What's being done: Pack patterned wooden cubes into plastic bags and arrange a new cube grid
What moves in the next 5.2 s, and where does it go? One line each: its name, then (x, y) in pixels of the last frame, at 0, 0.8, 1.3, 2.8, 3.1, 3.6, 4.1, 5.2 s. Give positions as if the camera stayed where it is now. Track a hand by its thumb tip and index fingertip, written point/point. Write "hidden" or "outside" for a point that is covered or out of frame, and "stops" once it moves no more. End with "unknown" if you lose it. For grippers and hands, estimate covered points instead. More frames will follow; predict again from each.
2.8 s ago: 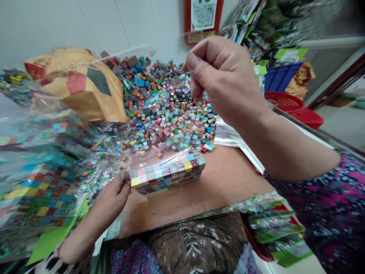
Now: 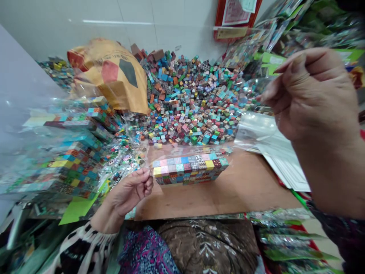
clear plastic bag: (188, 95) (189, 96) (189, 93) (190, 109) (191, 112) (189, 118) (186, 123) (185, 157)
left hand: (153, 176)/(149, 175) (149, 175)/(148, 174) (150, 174)/(147, 175) (150, 169)/(148, 170) (149, 170)/(147, 172) (151, 171)/(147, 174) (154, 171)/(147, 176) (152, 174)/(149, 173)
right hand: (289, 64)/(288, 67) (274, 54)/(280, 63) (278, 48)/(281, 70) (262, 72)/(258, 83) (258, 78)/(256, 86) (251, 79)/(250, 89) (246, 83)/(243, 93) (240, 122)/(231, 131)

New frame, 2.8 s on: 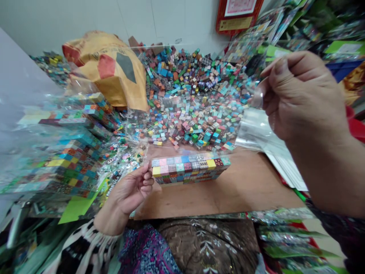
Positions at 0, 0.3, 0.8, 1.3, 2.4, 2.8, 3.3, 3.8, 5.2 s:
clear plastic bag: (191, 105) (192, 109) (190, 115) (187, 121) (186, 156) (185, 158) (185, 157) (184, 156) (183, 155)
right hand: (273, 63)/(267, 76) (268, 69)/(264, 80) (259, 71)/(257, 83) (252, 76)/(249, 88) (243, 120)/(234, 129) (232, 165)/(232, 161) (223, 166)/(222, 153) (223, 163)/(217, 148) (237, 166)/(231, 157)

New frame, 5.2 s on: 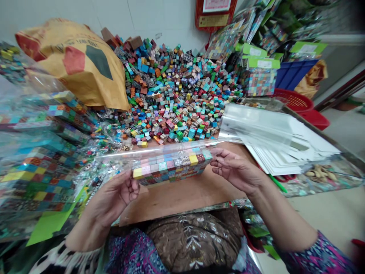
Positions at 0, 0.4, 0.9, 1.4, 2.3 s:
clear plastic bag: (165, 155) (165, 153) (165, 151) (164, 149) (158, 144)
left hand: (137, 175)/(132, 178) (137, 174)/(133, 178) (137, 174)/(133, 178) (138, 174)/(135, 177) (129, 173)/(122, 179)
right hand: (217, 161)/(213, 153) (214, 159)/(213, 153) (214, 150)/(213, 154) (210, 150)/(213, 150) (209, 145)/(216, 148)

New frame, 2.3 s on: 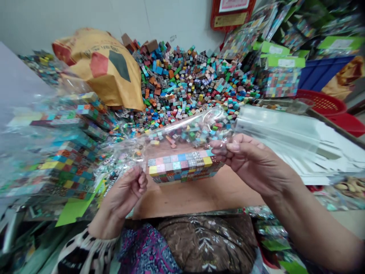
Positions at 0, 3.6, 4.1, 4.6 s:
clear plastic bag: (174, 143) outside (182, 224) (186, 189)
right hand: (227, 146)/(234, 149) outside/(234, 272) unknown

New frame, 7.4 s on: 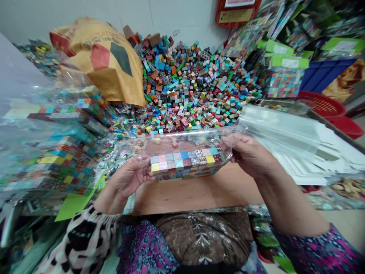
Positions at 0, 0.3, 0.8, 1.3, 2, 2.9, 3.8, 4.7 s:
right hand: (221, 139)/(225, 149) (222, 139)/(227, 148) (221, 141)/(230, 152) (222, 142)/(230, 151) (223, 144)/(226, 155) (227, 145)/(229, 155) (228, 149)/(232, 156) (229, 145)/(237, 152)

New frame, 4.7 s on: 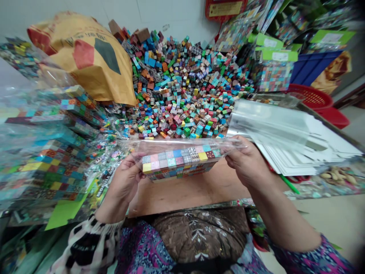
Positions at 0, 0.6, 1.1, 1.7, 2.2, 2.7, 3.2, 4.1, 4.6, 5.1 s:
right hand: (220, 141)/(228, 148) (217, 141)/(224, 150) (218, 143)/(222, 149) (219, 142)/(220, 149) (219, 141)/(217, 148) (219, 140)/(216, 147) (216, 141)/(214, 145) (215, 141)/(216, 148) (218, 141)/(218, 150) (221, 157)/(225, 154)

